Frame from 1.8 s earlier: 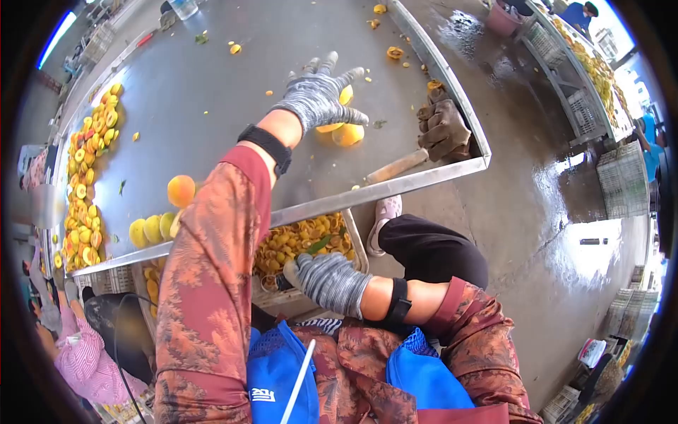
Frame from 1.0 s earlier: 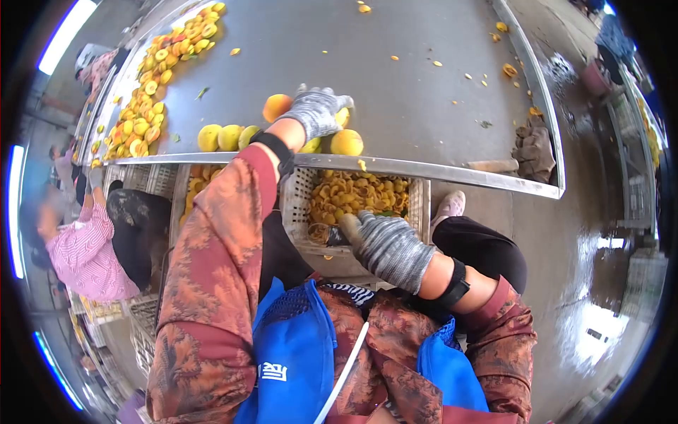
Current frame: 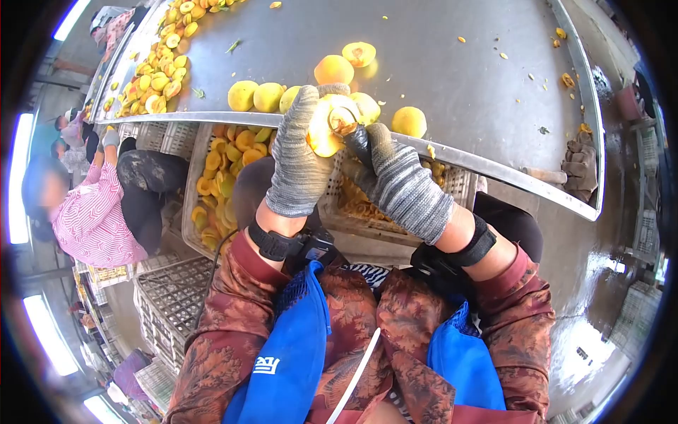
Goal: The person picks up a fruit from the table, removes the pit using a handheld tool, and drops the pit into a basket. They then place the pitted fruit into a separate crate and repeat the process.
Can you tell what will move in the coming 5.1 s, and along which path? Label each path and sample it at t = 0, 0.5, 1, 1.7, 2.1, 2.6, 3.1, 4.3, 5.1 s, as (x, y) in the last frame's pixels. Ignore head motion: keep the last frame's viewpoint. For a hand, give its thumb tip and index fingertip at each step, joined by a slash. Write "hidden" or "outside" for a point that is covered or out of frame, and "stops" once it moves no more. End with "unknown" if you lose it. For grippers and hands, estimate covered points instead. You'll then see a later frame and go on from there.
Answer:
black-handled pitting tool: (358, 144) (357, 154) (355, 163) (356, 170) (356, 182) (363, 186) (375, 191) (377, 187) (355, 176)
yellow peach half: (331, 125) (337, 139) (343, 147) (346, 135) (351, 156) (350, 159) (359, 158) (293, 137) (333, 178)
left hand: (309, 97)/(336, 96) (329, 115)/(348, 109) (333, 121)/(355, 113) (338, 118)/(354, 103) (358, 126)/(370, 129) (374, 143)/(386, 146) (378, 130)/(392, 140) (259, 107)/(298, 105) (335, 154)/(349, 149)
right hand: (351, 169)/(354, 132) (353, 172)/(356, 120) (353, 183)/(357, 138) (346, 201)/(341, 166) (349, 204)/(345, 167) (350, 219)/(345, 198) (369, 221)/(371, 229) (385, 195)/(388, 179) (369, 184)/(362, 164)

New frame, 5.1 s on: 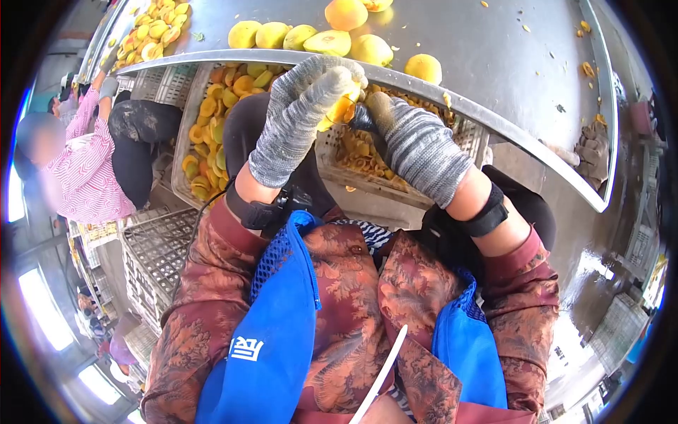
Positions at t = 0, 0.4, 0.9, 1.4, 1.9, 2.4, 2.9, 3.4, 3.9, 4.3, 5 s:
black-handled pitting tool: (361, 118) (380, 112) (386, 125) (421, 91) (405, 95) (393, 108) (388, 130) (380, 136) (383, 137) (385, 142) (404, 147)
yellow peach half: (339, 108) (204, 90) hidden hidden hidden hidden hidden hidden hidden hidden hidden
yellow-green peach half: (371, 52) (371, 52) (372, 42) (374, 27) (380, 63) (383, 77) (383, 92) (389, 97) (391, 95) (398, 100) (393, 94)
left hand: (344, 78)/(360, 78) (231, 77)/(228, 72) (391, 63)/(386, 40) (354, 0)/(387, 1) (379, 27)/(398, 27) (385, 35)/(407, 49) (388, 42)/(409, 63) (426, 60)/(425, 83) (423, 55)/(426, 77) (435, 60)/(434, 81) (396, 27)/(441, 73)
right hand: (376, 127)/(370, 105) (403, 115)/(402, 110) (400, 133)/(407, 123) (401, 112)/(420, 97) (389, 118)/(405, 87) (377, 137)/(394, 97) (374, 160)/(385, 115) (367, 171)/(365, 123) (371, 178)/(359, 139) (366, 170)/(363, 137) (399, 181)/(389, 199)

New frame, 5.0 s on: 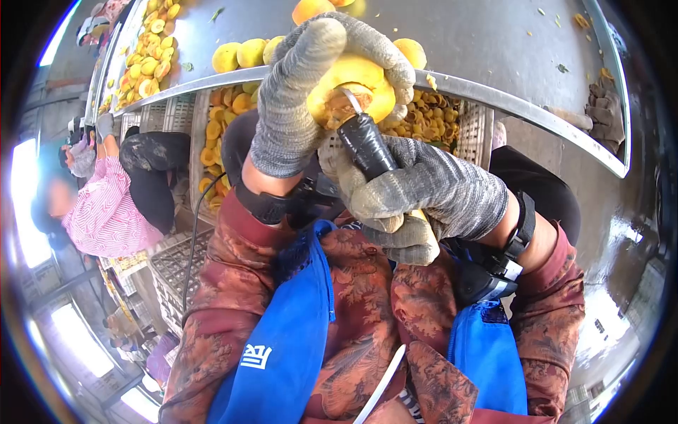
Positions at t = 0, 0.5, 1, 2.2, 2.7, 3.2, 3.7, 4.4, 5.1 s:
black-handled pitting tool: (368, 148) (366, 123) hidden (387, 101) (434, 31) (461, 15) (458, 24) (497, 13) (453, 28)
yellow-green peach half: (351, 92) (343, 90) (327, 86) hidden hidden hidden hidden hidden hidden
orange-red peach: (312, 10) (312, 10) (312, 10) (317, 9) (353, 12) (420, 9) (413, 24) outside (331, 10)
left hand: (316, 26)/(392, 57) (320, 35)/(375, 60) (307, 39)/(346, 54) (332, 17)/outside (337, 5)/outside (441, 31)/outside (437, 54)/(427, 3) outside outside
right hand: (363, 186)/(362, 205) (369, 144)/(370, 111) (394, 107)/(393, 96) (394, 120)/(397, 94) (395, 64)/(425, 18) (428, 44)/outside (426, 58)/outside (470, 6)/outside (425, 36)/(448, 22)

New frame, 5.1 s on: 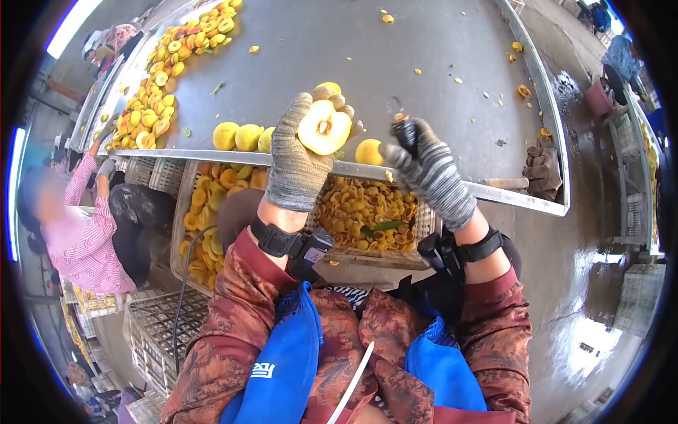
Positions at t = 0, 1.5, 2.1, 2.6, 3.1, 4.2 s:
black-handled pitting tool: (405, 136) (352, 201) (349, 205) (343, 214) (353, 214) (353, 188)
orange-red peach: (324, 127) (350, 174) (348, 179) (347, 188) (350, 191) (256, 169)
left hand: (298, 97)/(329, 93) (341, 153)/(354, 143) (349, 164)/(349, 150) (354, 169)/(368, 166) (372, 178)/(376, 177) (260, 153)/(260, 145)
right hand: (385, 145)/(402, 130) (342, 224)/(351, 173) (338, 233)/(342, 188) (337, 240)/(334, 203) (346, 254)/(333, 241) (369, 191)/(368, 181)

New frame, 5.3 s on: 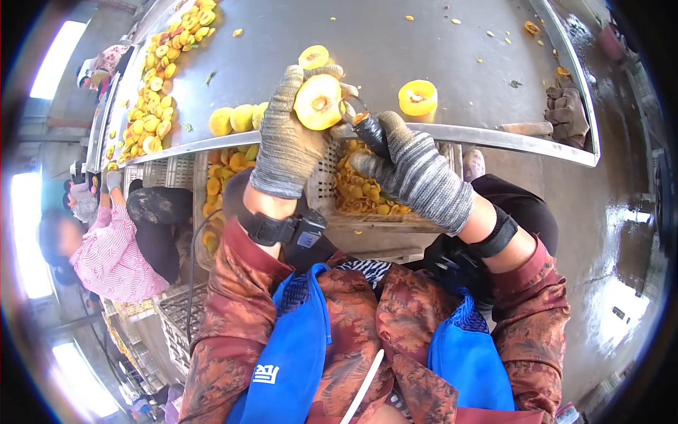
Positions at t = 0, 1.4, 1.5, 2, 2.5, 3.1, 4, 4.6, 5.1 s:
black-handled pitting tool: (370, 134) (347, 170) (347, 171) (344, 175) (347, 183) (343, 173) (366, 167) (352, 126) (342, 136)
yellow peach half: (319, 102) (336, 141) (337, 142) (340, 145) (329, 144) (256, 126) hidden hidden hidden
yellow peach half: (312, 57) (312, 57) (312, 57) (312, 57) (312, 57) (312, 57) (319, 64) (297, 85) (310, 116)
left hand: (285, 71)/(332, 68) (316, 105)/(344, 111) (318, 106)/(347, 112) (345, 115)/(358, 122) (324, 109)/(354, 120) (246, 100)/(265, 92) (324, 68)/(318, 52) (257, 52)/(313, 50) (282, 83)/(319, 80)
right hand: (355, 162)/(371, 127) (341, 197)/(346, 155) (342, 202)/(342, 154) (339, 211)/(332, 176) (351, 207)/(345, 224) (341, 202)/(335, 175) (380, 172)/(384, 157) (336, 156)/(353, 120) (335, 155)/(335, 98)

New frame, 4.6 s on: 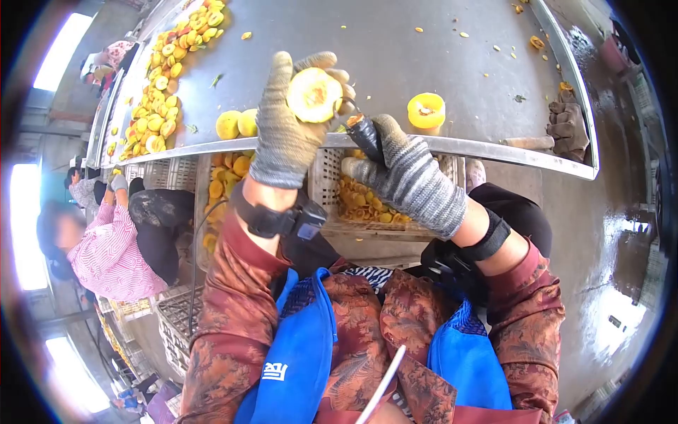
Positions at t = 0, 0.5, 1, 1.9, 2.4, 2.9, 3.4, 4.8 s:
black-handled pitting tool: (366, 138) (354, 147) (358, 164) (360, 164) (356, 177) (354, 185) (353, 184) (361, 176)
yellow peach half: (315, 95) (331, 128) (347, 145) (345, 150) (350, 158) (355, 164) (359, 159) (302, 150)
left hand: (274, 59)/(330, 60) (302, 93)/(338, 92) (301, 109)/(346, 110) (302, 114)/(337, 111) (327, 133)/(342, 124) (347, 128)/(365, 134) (364, 126)/(375, 135) (296, 106)/(332, 116)
right hand: (349, 167)/(367, 132) (347, 165)/(350, 109) (351, 185)/(355, 131) (353, 190)/(360, 134) (353, 198)/(350, 151) (346, 213)/(345, 167) (342, 216)/(338, 174) (355, 202)/(354, 157)

